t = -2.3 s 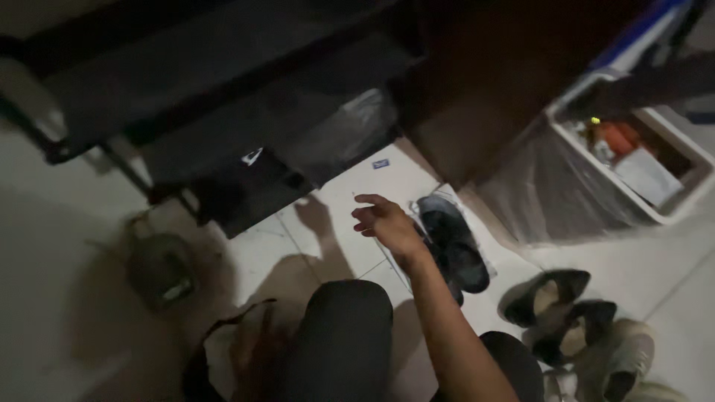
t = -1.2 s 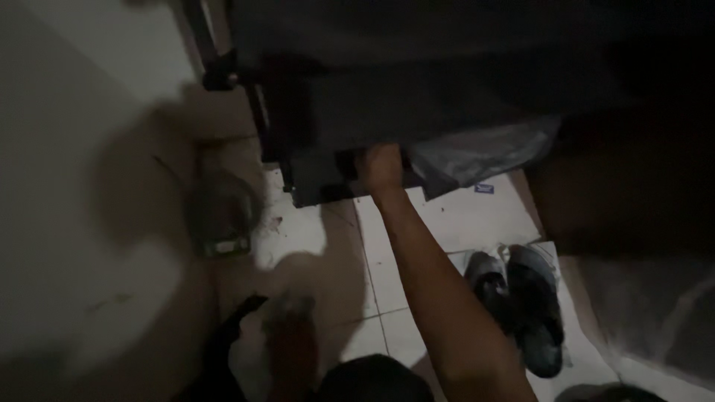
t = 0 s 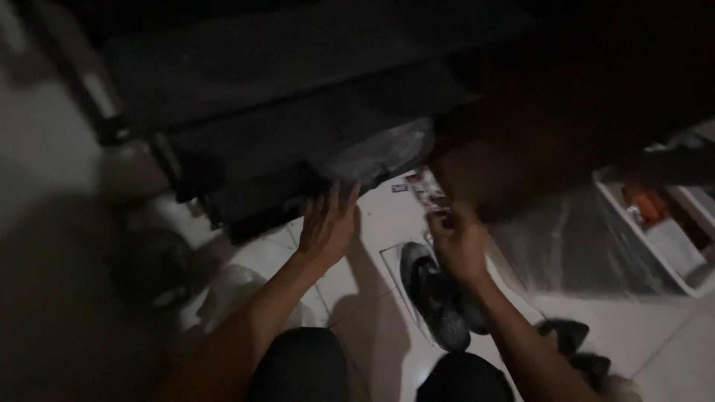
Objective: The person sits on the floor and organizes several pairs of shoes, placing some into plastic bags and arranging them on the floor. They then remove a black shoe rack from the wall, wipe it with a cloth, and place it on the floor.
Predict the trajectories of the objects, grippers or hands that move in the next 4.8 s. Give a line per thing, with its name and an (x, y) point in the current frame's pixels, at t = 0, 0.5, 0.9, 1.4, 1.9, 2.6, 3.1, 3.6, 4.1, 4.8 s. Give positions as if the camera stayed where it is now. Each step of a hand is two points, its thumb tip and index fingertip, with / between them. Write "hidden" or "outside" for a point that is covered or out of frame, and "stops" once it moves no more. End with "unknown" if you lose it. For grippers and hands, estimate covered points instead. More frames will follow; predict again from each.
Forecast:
white printed snack wrapper: (427, 190) (669, 225) (647, 220) (642, 218) stops
black plastic bag: (374, 154) (374, 154) (376, 152) (372, 151) (371, 164) (393, 247) (481, 288) (541, 360) (663, 398) (656, 376)
left hand: (350, 214)/(356, 182) (375, 183)/(354, 182) (348, 164)/(345, 177) (343, 163)/(343, 165) (333, 181)/(335, 177) (334, 254)/(346, 257) (431, 280)/(419, 274) (498, 321)/(479, 300) outside/(634, 398) outside/(605, 397)
right hand: (432, 219)/(438, 204) (656, 229)/(682, 236) (640, 220)/(667, 222) (452, 225)/(455, 211) (444, 237)/(441, 230) (468, 272)/(450, 270) (528, 352)/(504, 332) outside outside outside

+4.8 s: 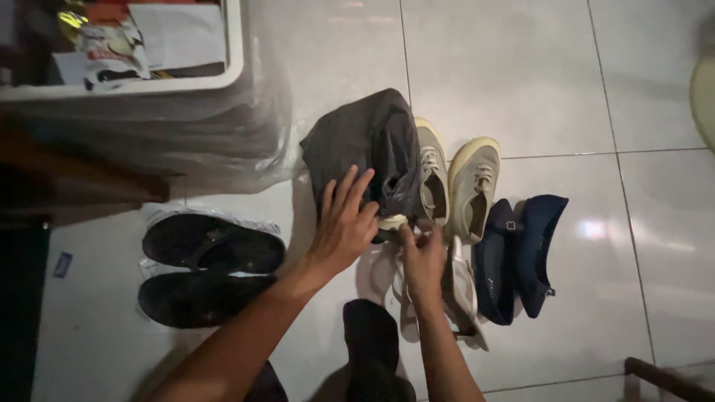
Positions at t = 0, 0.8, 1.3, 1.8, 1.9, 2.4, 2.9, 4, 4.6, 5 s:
left hand: (375, 217)/(371, 211) (377, 216)/(376, 211) (378, 215)/(379, 208) (380, 220)/(380, 213) (378, 219)/(379, 210) (389, 220)/(390, 209) (388, 220)/(391, 213) (389, 215)/(385, 208) stops
right hand: (404, 227)/(413, 224) (387, 221)/(390, 214) (392, 222)/(399, 212) (388, 229)/(390, 211) (392, 228)/(396, 214) (403, 221)/(400, 222) (403, 227)/(403, 223) (394, 225)/(397, 219) stops

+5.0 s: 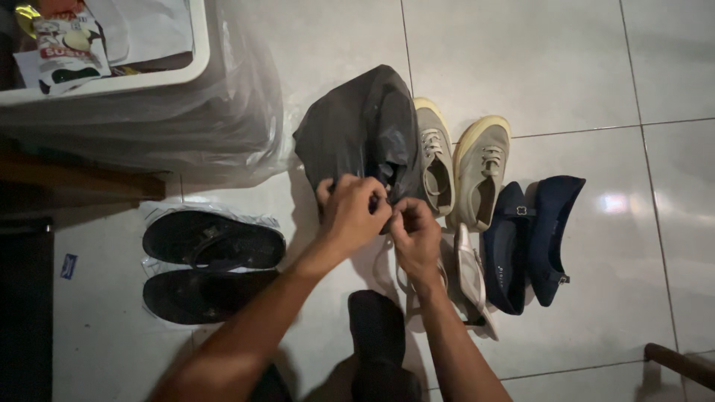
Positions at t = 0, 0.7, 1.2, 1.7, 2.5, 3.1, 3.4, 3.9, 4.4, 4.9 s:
left hand: (384, 202)/(382, 198) (386, 203)/(384, 198) (386, 199)/(383, 197) (393, 205)/(403, 183) (387, 191)/(377, 176) (393, 198)/(399, 178) (397, 200)/(401, 183) (392, 194)/(389, 168) (393, 185)/(389, 163) (403, 190)/(407, 167)
right hand: (393, 213)/(395, 207) (391, 211)/(397, 204) (392, 209)/(399, 204) (390, 219)/(401, 205) (400, 199)/(393, 202) (403, 199)/(400, 199) (404, 202)/(403, 197) (408, 199)/(412, 194) (406, 203)/(408, 195) (410, 206)/(411, 201)

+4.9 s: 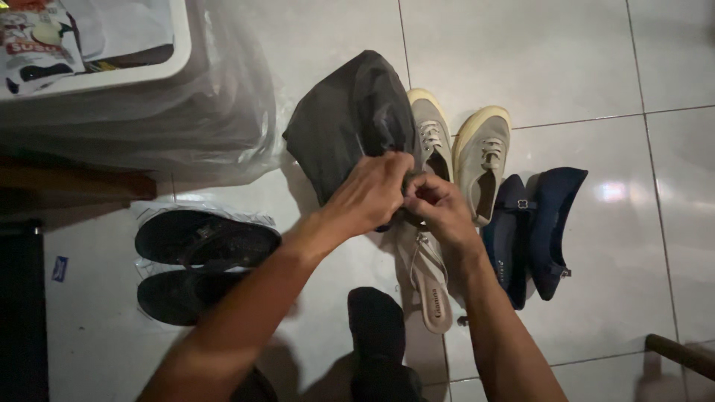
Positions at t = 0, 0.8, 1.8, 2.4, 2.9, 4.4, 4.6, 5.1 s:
black plastic bag: (352, 128) (353, 128) (348, 133) (350, 133) (359, 136) (345, 122) (343, 124) (363, 197)
cream lace-up sneaker: hidden hidden hidden hidden (399, 186) (532, 206) (550, 72) (466, 68)
cream lace-up sneaker: hidden hidden hidden hidden (359, 201) hidden hidden (340, 261)
left hand: (402, 186)/(405, 163) (396, 185)/(399, 159) (394, 194)/(404, 163) (397, 213)/(401, 176) (357, 244)/(335, 228) (315, 161)/(305, 165) (300, 160)/(301, 159) (305, 223)/(318, 226)
right hand: (409, 202)/(410, 197) (404, 210)/(408, 205) (415, 205)/(413, 199) (414, 212)/(401, 186) (456, 161)/(454, 154) (652, 301)/(652, 295) (587, 171)/(596, 171) (467, 105)/(477, 101)

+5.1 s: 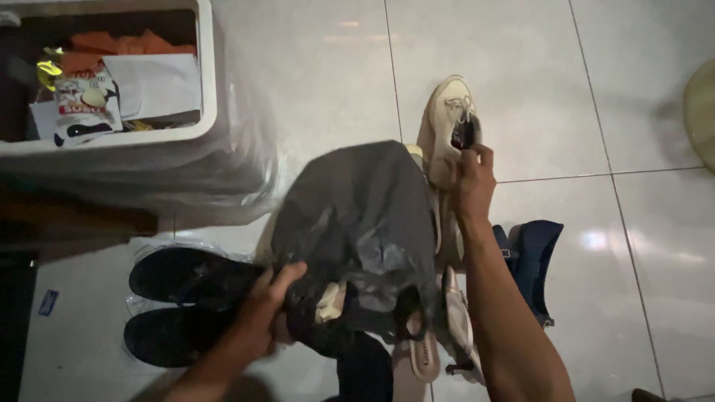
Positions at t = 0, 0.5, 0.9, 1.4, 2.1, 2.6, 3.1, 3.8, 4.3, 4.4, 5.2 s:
black plastic bag: (355, 240) (350, 203) (363, 199) (347, 207) (331, 224) (249, 320) outside (276, 301) (183, 373) outside outside
cream lace-up sneaker: (331, 301) (358, 260) (370, 260) (387, 261) (420, 333) (392, 114) (350, 122) (372, 132) (352, 145) (352, 145) hidden
left hand: (299, 264)/(311, 266) (318, 235)/(334, 234) (347, 231)/(348, 226) (315, 201)/(318, 205) (281, 172)/(280, 172) (216, 280)/(205, 272) (238, 302)/(243, 270) (350, 195)/(345, 164) (285, 248)/(292, 240) (220, 255)/(236, 250) outside
right hand: (451, 160)/(460, 157) (478, 204)/(482, 202) (382, 285)/(389, 252) (384, 276)/(394, 253) (507, 383)/(501, 332) (394, 174)/(407, 155) (357, 173)/(371, 155) (377, 180)/(392, 163) (316, 223)/(334, 195) (248, 286)/(262, 236) outside

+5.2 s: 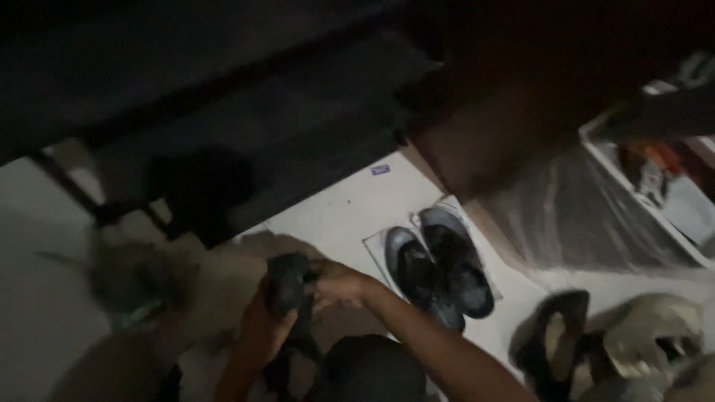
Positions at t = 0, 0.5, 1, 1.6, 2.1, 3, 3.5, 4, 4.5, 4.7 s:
black plastic bag: (290, 293) (251, 349) outside stops
black tiered shoe rack: (229, 106) (229, 106) (229, 106) (225, 63) (234, 52) (230, 81) (255, 122) (235, 105) (232, 103) (253, 95)
left hand: (297, 309)/(269, 272) (266, 362)/(237, 331) (270, 335)/(246, 307) (264, 309)/(245, 283) (100, 121)/(133, 97) (63, 162)/(98, 160) (73, 130)/(50, 92) (50, 113)/(108, 109) (11, 87)/(90, 92) (20, 71)/(75, 92)
right hand: (301, 287)/(304, 266) (293, 268)/(291, 261) (314, 219)/(312, 202) outside/(338, 15) (376, 15)/(355, 29) (380, 0)/(376, 24) outside outside (364, 83)/(360, 88) (312, 167)/(295, 179)

